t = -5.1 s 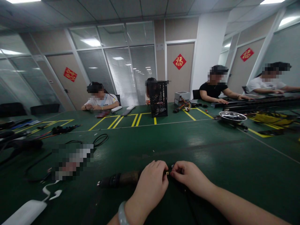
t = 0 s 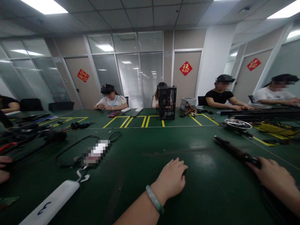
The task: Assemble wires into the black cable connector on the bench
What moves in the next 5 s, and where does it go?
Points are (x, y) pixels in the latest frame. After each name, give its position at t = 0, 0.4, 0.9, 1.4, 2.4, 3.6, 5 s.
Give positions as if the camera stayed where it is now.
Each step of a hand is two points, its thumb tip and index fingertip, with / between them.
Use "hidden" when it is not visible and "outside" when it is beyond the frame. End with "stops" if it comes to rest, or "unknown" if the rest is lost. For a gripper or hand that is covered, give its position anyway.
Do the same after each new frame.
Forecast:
black and brown cylindrical tool with attached cable: (239, 154) (161, 159) (159, 160) (157, 161) (154, 164) stops
left hand: (186, 177)/(190, 167) (181, 163)/(181, 151) (179, 161)/(176, 151) (179, 168)/(179, 155) (176, 173)/(178, 163) (180, 169)/(182, 168) (180, 169)/(182, 166)
right hand: (241, 159)/(245, 158) (177, 164)/(171, 154) (179, 168)/(177, 150) (187, 176)/(192, 175) (190, 165)/(191, 169) (187, 169)/(186, 171) (185, 169)/(185, 172)

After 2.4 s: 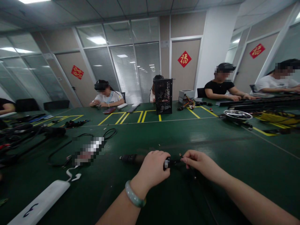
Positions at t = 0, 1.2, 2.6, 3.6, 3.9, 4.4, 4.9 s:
left hand: (170, 169)/(172, 158) (174, 164)/(176, 163) stops
right hand: (184, 160)/(185, 164) (181, 164)/(180, 166) (179, 164)/(179, 167) (180, 163)/(181, 166) stops

